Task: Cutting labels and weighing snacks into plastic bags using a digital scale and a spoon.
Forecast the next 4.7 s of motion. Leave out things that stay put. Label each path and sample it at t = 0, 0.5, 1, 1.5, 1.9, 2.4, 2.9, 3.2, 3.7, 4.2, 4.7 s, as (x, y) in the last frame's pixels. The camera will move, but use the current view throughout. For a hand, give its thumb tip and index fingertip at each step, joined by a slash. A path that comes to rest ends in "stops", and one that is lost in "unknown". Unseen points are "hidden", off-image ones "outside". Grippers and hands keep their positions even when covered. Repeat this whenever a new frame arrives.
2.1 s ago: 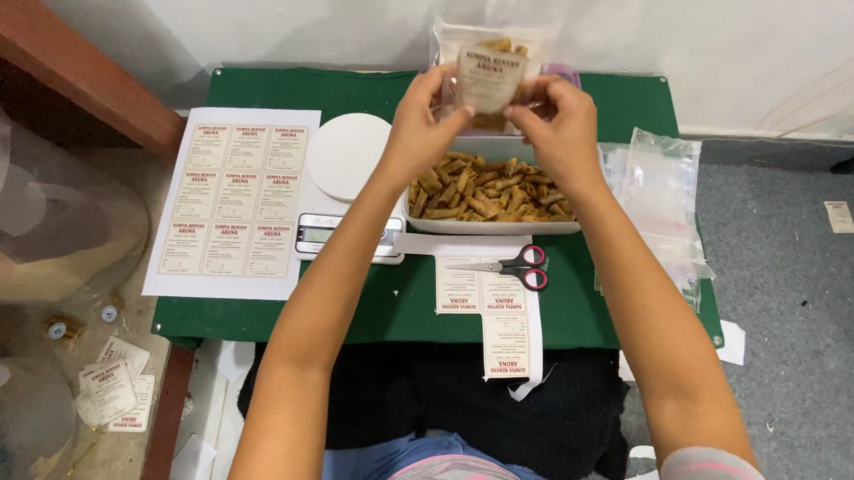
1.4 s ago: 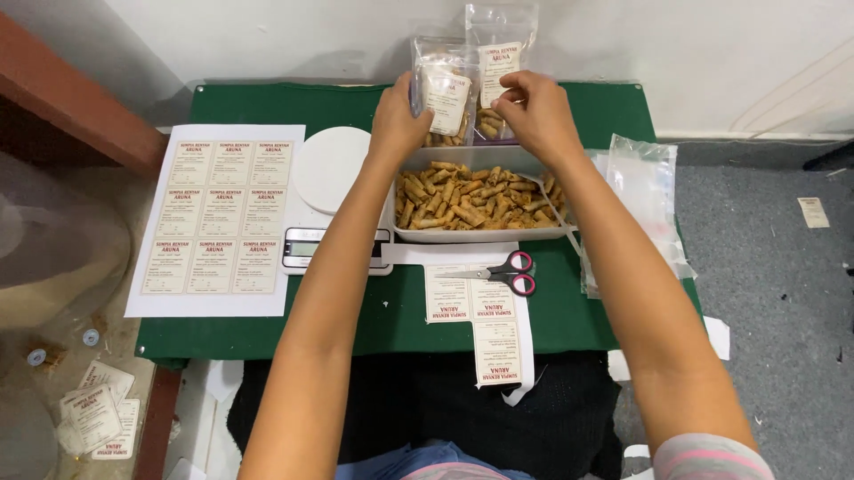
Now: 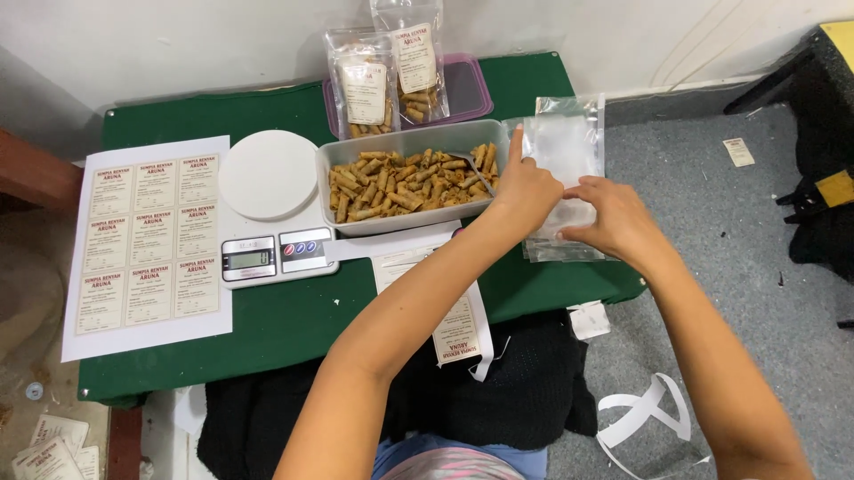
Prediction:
clear unlabeled zip bag: (567, 163) (563, 165) (589, 142) (460, 234) (430, 237) (426, 244) (428, 272) (435, 282) (428, 269) (408, 262) (344, 239)
metal spoon: (478, 172) (478, 172) (478, 172) (478, 172) (478, 172) (478, 172) (478, 172) (478, 172) (478, 172) (478, 172) (456, 176)
left hand: (531, 200)/(540, 200) (531, 198)/(537, 200) (563, 210)/(575, 113) (484, 270)/(462, 184) (461, 276)/(429, 187) (455, 286)/(432, 198) (437, 225)/(438, 236) (441, 237)/(433, 248) (415, 267)/(421, 256) (439, 284)/(425, 213) (394, 251)/(375, 184)
right hand: (562, 233)/(561, 197) (565, 219)/(568, 212) (666, 140)/(648, 139) (529, 220)/(492, 212) (489, 223)/(461, 220) (475, 230)/(473, 231) (462, 244)/(457, 246) (462, 253)/(451, 252) (463, 247)/(461, 251) (453, 241)/(453, 238) (478, 189)/(477, 178)

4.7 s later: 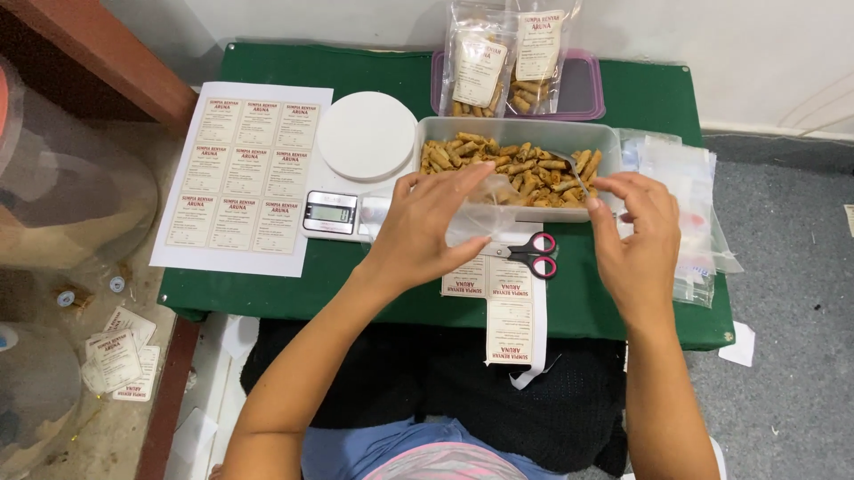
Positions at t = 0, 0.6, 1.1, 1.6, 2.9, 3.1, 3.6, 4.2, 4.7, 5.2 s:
clear unlabeled zip bag: (447, 216) (403, 155) (420, 150) (417, 157) (408, 155) (406, 177) (415, 201) (419, 214) (414, 251) (414, 218)
metal spoon: (578, 177) (588, 168) (580, 160) (533, 129) (566, 117) (550, 131) (545, 146) (553, 159) stops
left hand: (485, 240)/(492, 167) (455, 178)/(451, 109) (465, 178)/(484, 115) (466, 191)/(481, 133) (456, 177)/(464, 114) (451, 195)/(455, 130) (460, 215)/(455, 146) (469, 226)/(461, 151) (467, 260)/(466, 184) (463, 239)/(465, 163)
right hand: (592, 196)/(594, 184) (637, 194)/(630, 179) (661, 161)/(665, 159) (606, 134)/(614, 125) (639, 115)/(641, 111) (616, 141)/(619, 135) (599, 158)/(608, 156) (604, 170)/(611, 164) (606, 183)/(611, 179) (614, 179)/(623, 177)

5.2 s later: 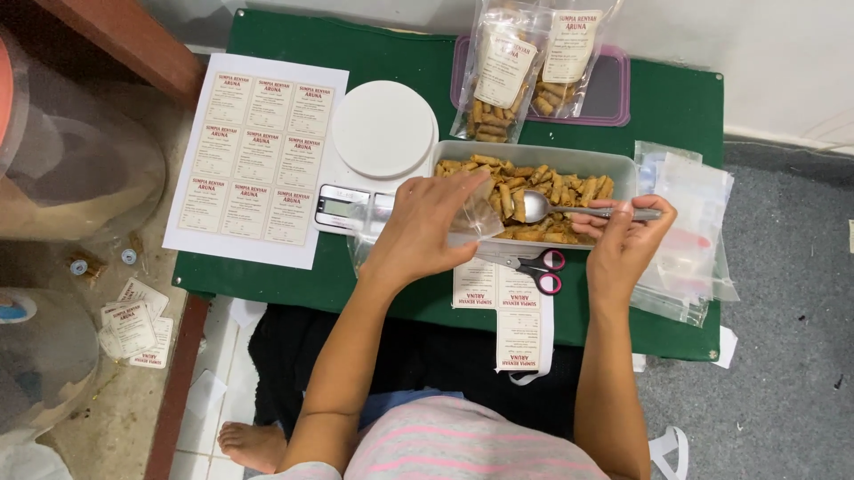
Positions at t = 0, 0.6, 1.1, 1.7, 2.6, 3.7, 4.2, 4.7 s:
clear unlabeled zip bag: (430, 227) (437, 219) (443, 214) (462, 215) (418, 210) (432, 214) (445, 211) (446, 204)
metal spoon: (582, 211) (568, 211) (572, 216) (545, 226) (567, 206) (601, 198) (554, 194) (550, 200)
left hand: (476, 249)/(486, 177) (489, 238)/(501, 165) (495, 239)/(496, 165) (507, 243)/(510, 169) (457, 234)/(455, 156) (475, 240)/(480, 163) (486, 236)/(497, 160) (488, 232)/(487, 150)
right hand: (632, 203)/(641, 201) (608, 202)/(618, 206) (623, 223)/(634, 219) (561, 231)/(572, 227) (615, 193)/(623, 188) (656, 184)/(667, 177) (603, 180)/(610, 179) (600, 201)/(607, 198)

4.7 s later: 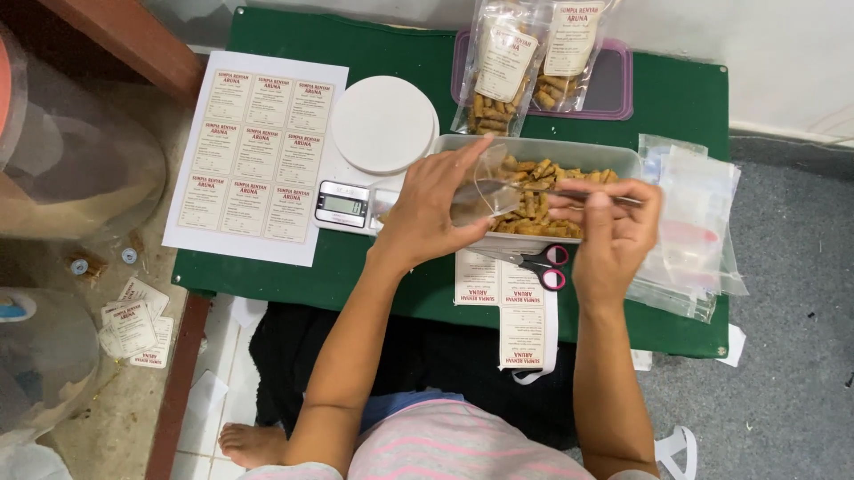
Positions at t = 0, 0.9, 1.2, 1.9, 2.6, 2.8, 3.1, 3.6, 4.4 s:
clear unlabeled zip bag: (447, 197) (444, 195) (422, 160) (387, 156) (360, 130) (424, 155) (440, 191) stops
metal spoon: (554, 192) (563, 193) (565, 191) (573, 193) (576, 192) (579, 194) (618, 183) (599, 183) (564, 207)
left hand: (491, 226)/(488, 141) (472, 224)/(465, 137) (433, 162)/(396, 72) (345, 152)/(369, 53) (340, 118)/(324, 33) (453, 187)/(427, 81) (483, 214)/(497, 140) (483, 221)/(486, 139) (485, 218)/(483, 138)
right hand: (604, 191)/(612, 189) (606, 181)/(613, 175) (612, 179)/(618, 179) (625, 182)/(632, 183) (627, 181)/(635, 185) (632, 185)/(642, 188) (685, 179)/(696, 183) (668, 187)/(682, 186) (612, 192)/(620, 186)

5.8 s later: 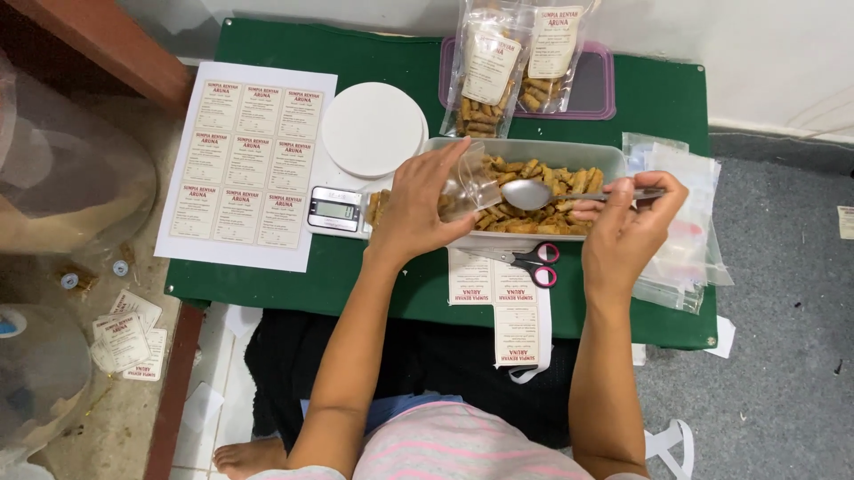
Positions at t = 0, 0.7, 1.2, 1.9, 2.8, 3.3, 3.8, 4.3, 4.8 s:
clear unlabeled zip bag: (434, 196) (436, 195) (437, 198) (437, 193) (430, 200) (436, 201) (437, 198) (452, 198) (418, 189)
metal spoon: (580, 196) (554, 197) (598, 192) (580, 197) (547, 198) (594, 185) (528, 195) (517, 214) (550, 181)
left hand: (475, 222)/(471, 142) (475, 222)/(469, 141) (476, 224)/(475, 145) (474, 221)/(466, 140) (476, 228)/(471, 149) (476, 223)/(472, 151) (476, 228)/(469, 153) (482, 231)/(468, 152) (440, 220)/(400, 139)
right hand: (631, 182)/(641, 178) (601, 193)/(606, 188) (659, 189)/(668, 187) (635, 187)/(642, 179) (600, 193)/(609, 188) (651, 180)/(659, 189) (582, 189)/(592, 191) (551, 211)/(570, 216) (606, 181)/(615, 174)

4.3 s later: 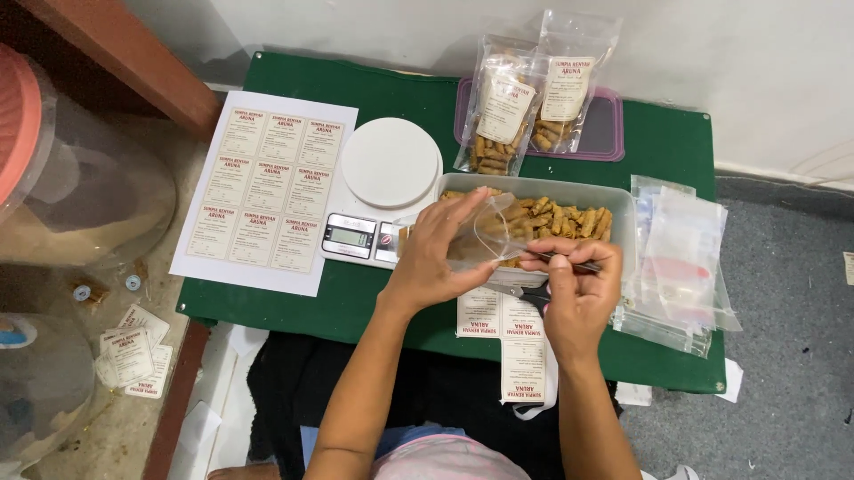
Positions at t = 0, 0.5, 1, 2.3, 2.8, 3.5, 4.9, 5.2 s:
clear unlabeled zip bag: (464, 235) (432, 225) (435, 224) (436, 227) stops
metal spoon: (527, 253) (560, 222) (539, 213) (521, 217) (585, 217) (573, 230) (550, 224) (574, 223)
left hand: (492, 267)/(483, 193) (452, 255)/(417, 178) (452, 256)/(419, 180) (454, 250)/(430, 171) (468, 252)/(455, 183) (466, 251)/(451, 182) (473, 261)/(468, 188) (470, 258)/(459, 185)
right hand: (560, 253)/(580, 258) (615, 225)/(624, 219) (587, 209)/(593, 202) (570, 213)/(573, 203) (642, 220)/(651, 225) (632, 238)/(640, 245) (607, 221)/(617, 213) (639, 227)/(650, 224)

